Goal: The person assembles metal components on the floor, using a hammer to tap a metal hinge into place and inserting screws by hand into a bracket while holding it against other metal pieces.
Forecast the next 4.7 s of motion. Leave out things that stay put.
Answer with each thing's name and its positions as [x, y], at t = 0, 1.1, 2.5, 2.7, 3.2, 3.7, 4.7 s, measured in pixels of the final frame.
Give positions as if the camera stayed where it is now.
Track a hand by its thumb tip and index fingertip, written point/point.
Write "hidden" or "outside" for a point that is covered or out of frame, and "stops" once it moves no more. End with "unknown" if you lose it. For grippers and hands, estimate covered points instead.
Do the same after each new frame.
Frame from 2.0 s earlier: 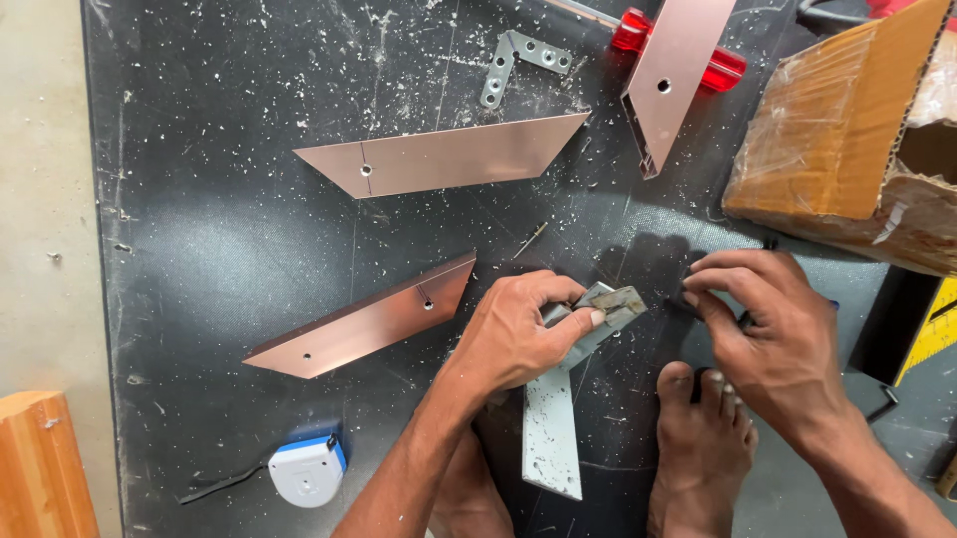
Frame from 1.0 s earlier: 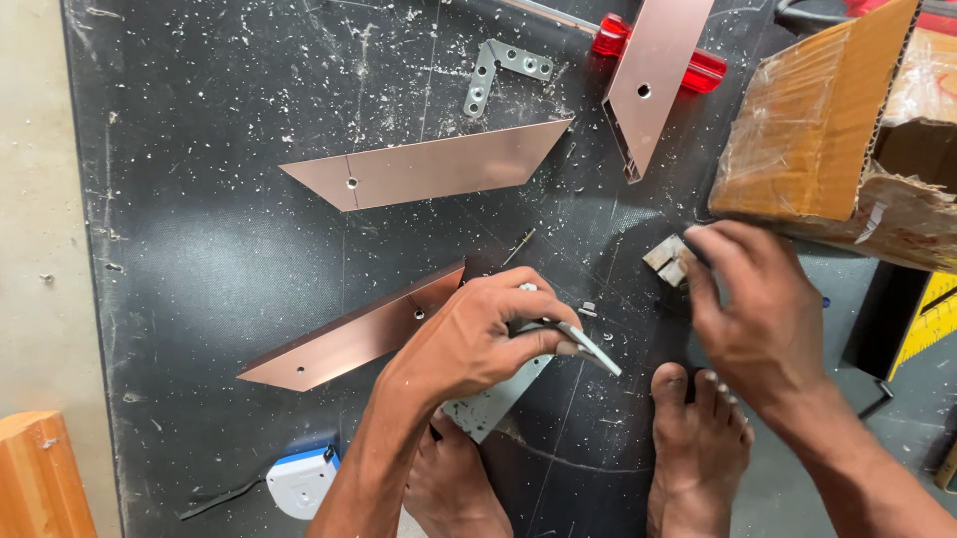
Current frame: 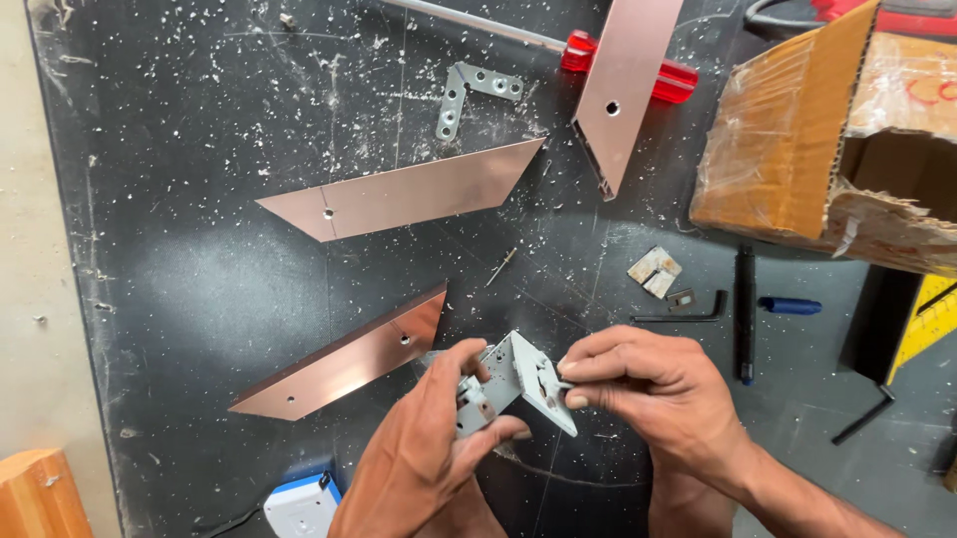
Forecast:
grey metal angle bracket: [516, 377] [514, 385] [514, 399] stops
small silver bolt: [558, 386] [546, 398] [543, 394] [541, 396] [543, 393] [542, 396] hidden
left hand: [521, 435]/[476, 346] [516, 476]/[479, 413] [530, 462]/[512, 382] [521, 453]/[529, 394] [517, 443]/[527, 396] [520, 447]/[524, 393] [516, 440]/[519, 387]
right hand: [581, 398]/[571, 376] [581, 404]/[561, 387] [578, 402]/[556, 386] [574, 403]/[555, 390] [578, 402]/[558, 386] [571, 400]/[556, 386] [545, 373]/[564, 390]

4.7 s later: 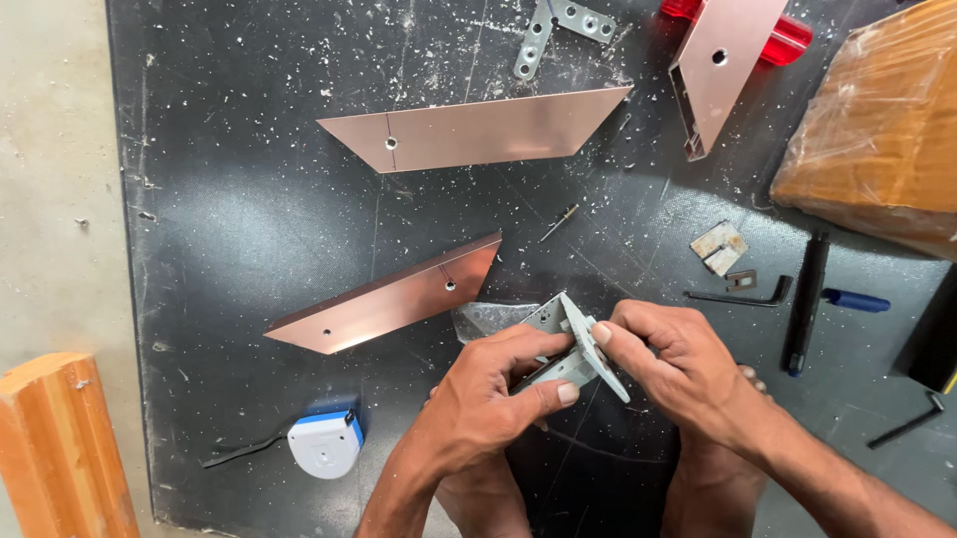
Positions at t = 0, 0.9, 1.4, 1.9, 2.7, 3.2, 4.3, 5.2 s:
grey metal angle bracket: [571, 354] [570, 354] [564, 355] [563, 363] [541, 340] [548, 334] [567, 331] [563, 329]
slotted square metal plate: [719, 247] [719, 247] [716, 252] [719, 279] [613, 400] [607, 390] hidden hidden
left hand: [568, 394]/[571, 344] [571, 397]/[573, 342] [563, 398]/[573, 340] [546, 373]/[547, 325] [569, 400]/[577, 386] [575, 386]/[573, 370] [579, 358]/[579, 345] [586, 354]/[584, 366]
right hand: [601, 332]/[617, 354] [612, 350]/[614, 344] [736, 260]/[758, 228] [744, 297]/[755, 277] [621, 403]/[620, 420] [613, 405]/[615, 407] [609, 386]/[603, 373] [609, 379]/[624, 379]

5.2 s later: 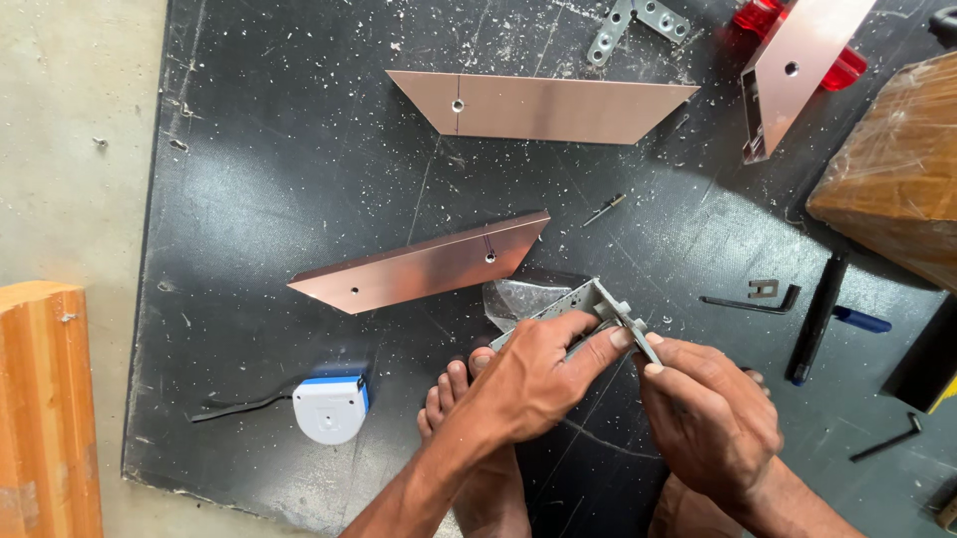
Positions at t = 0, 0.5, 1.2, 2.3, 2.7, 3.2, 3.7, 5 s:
grey metal angle bracket: [598, 311] [592, 320] [595, 321] [582, 319] [590, 331] [602, 319] [625, 353] hidden
left hand: [624, 334]/[608, 352] [627, 345]/[596, 357] [628, 335]/[596, 370] [621, 367]/[608, 344] [624, 384]/[602, 343] [626, 381]/[613, 329] [608, 392]/[584, 358] [393, 392]/[386, 382]
right hand: [638, 362]/[663, 359] [637, 381]/[667, 366] [637, 378]/[664, 356] [670, 383]/[641, 326] [649, 393]/[650, 348] [773, 386]/[784, 329] [751, 354]/[734, 309] [707, 180]/[698, 140]

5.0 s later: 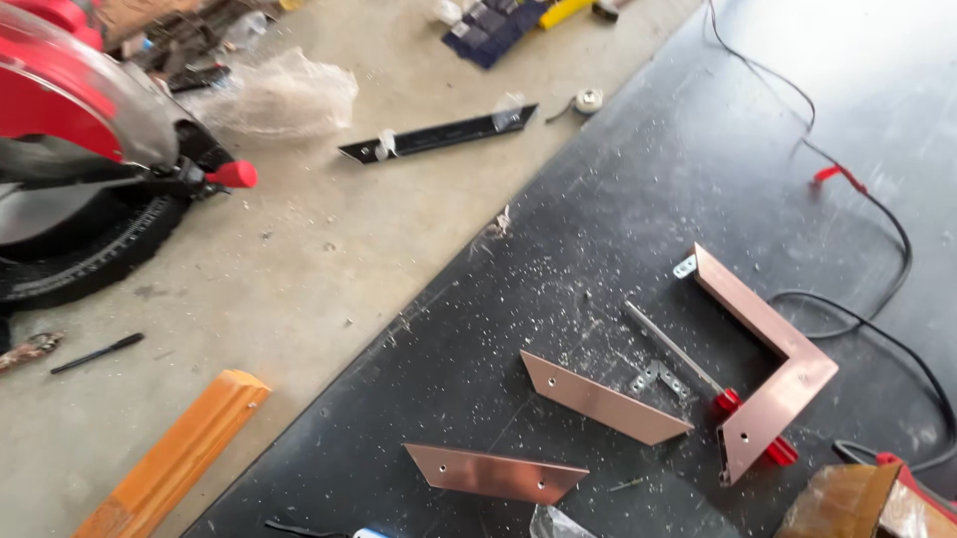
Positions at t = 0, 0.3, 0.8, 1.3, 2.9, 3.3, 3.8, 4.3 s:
slotted square metal plate: hidden [467, 446] [435, 305] hidden [455, 231] stops
wooden-handled hammer: [610, 7] [610, 7] [610, 7] [610, 7] [473, 190] [434, 177] [388, 149] [380, 151]
left hand: [515, 526]/[504, 523] [472, 445]/[459, 445] [444, 313]/[435, 304] [435, 329]/[426, 322] [452, 220]/[445, 214] [463, 235]/[448, 219] [458, 238]/[449, 224] [452, 239]/[448, 222]
right hand: [744, 493]/[738, 469] [768, 484]/[767, 468] [635, 349]/[636, 342] [583, 236]/[600, 177] [593, 350]/[609, 343] [556, 339]/[575, 337] [508, 318]/[523, 285] [500, 317]/[511, 277]

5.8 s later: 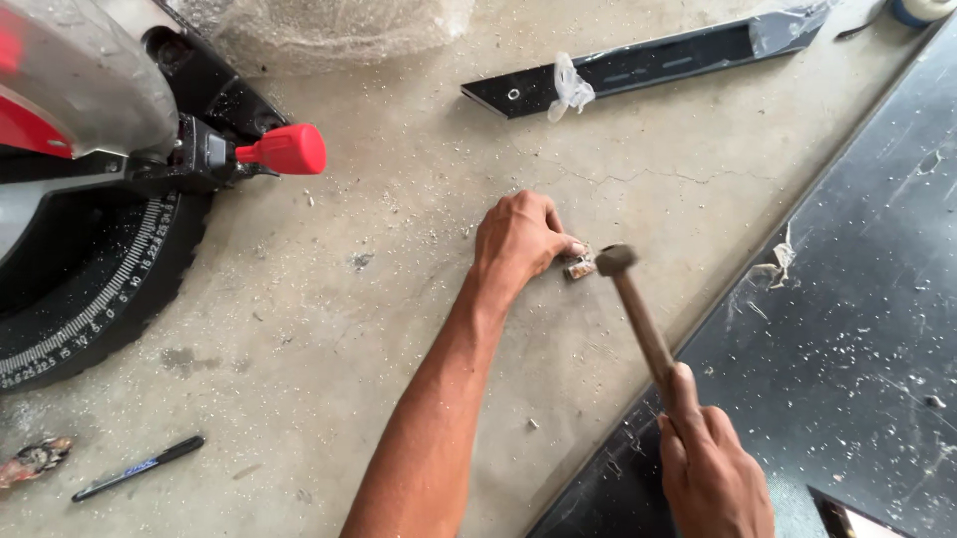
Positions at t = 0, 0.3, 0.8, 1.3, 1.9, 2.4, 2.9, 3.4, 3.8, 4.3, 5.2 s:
slotted square metal plate: [579, 263] [575, 262] [571, 262] [570, 265] [571, 255] [568, 255] [568, 269] [561, 288] [559, 294] stops
wooden-handled hammer: [648, 336] [676, 336] [686, 327] [680, 326] [678, 321] [679, 320] [704, 328] [713, 344] stops
left hand: [580, 249]/[559, 242] [586, 259]/[569, 243] [578, 276]/[569, 244] [575, 293]/[565, 255] [577, 279]/[558, 246] [572, 274]/[554, 245] [562, 279]/[557, 255] [547, 309]/[545, 268] [549, 314]/[548, 272] [547, 311]/[546, 273] [553, 303]/[552, 277]
right hand: [662, 424]/[683, 363] [675, 422]/[709, 364] [683, 419]/[718, 361] [680, 417]/[714, 360] [678, 414]/[712, 356] [676, 414]/[711, 358] [696, 415]/[728, 361] [597, 327]/[601, 286] [568, 308]/[569, 278] [569, 310]/[564, 279] [566, 304]/[559, 279]

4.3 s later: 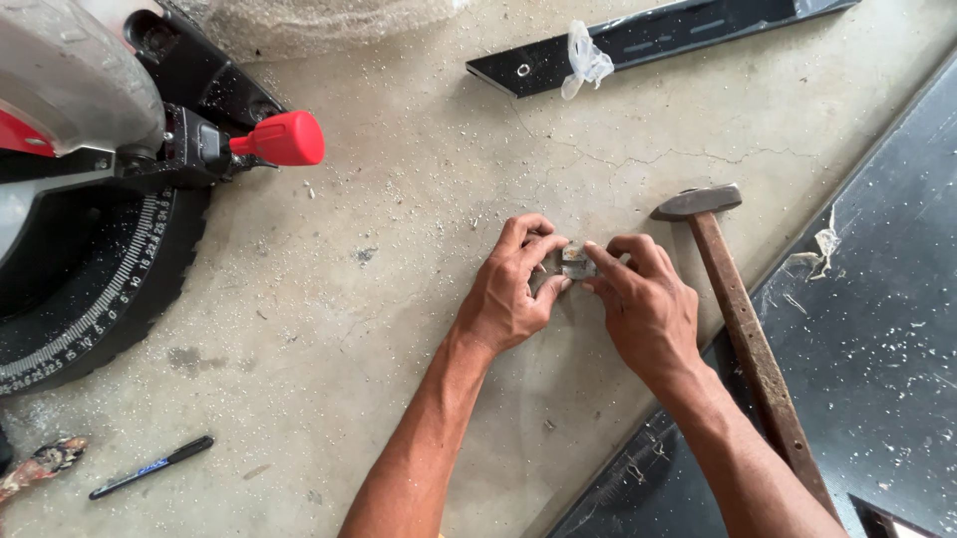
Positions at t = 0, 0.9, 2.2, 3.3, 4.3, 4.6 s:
slotted square metal plate: [577, 262] [574, 261] [569, 259] [571, 257] [574, 240] [573, 238]
wooden-handled hammer: [742, 321] [742, 321] [624, 308] [627, 300] [636, 312] [676, 311]
left hand: [564, 280]/[565, 240] [570, 272]/[572, 244] [560, 253]/[555, 261] [562, 259]/[559, 248] [563, 251]/[561, 229] [564, 258]/[561, 228]
right hand: [588, 281]/[585, 247] [585, 274]/[579, 247] [636, 372]/[659, 313] [630, 356]/[654, 306] [630, 372]/[659, 319] [661, 363]/[684, 314]

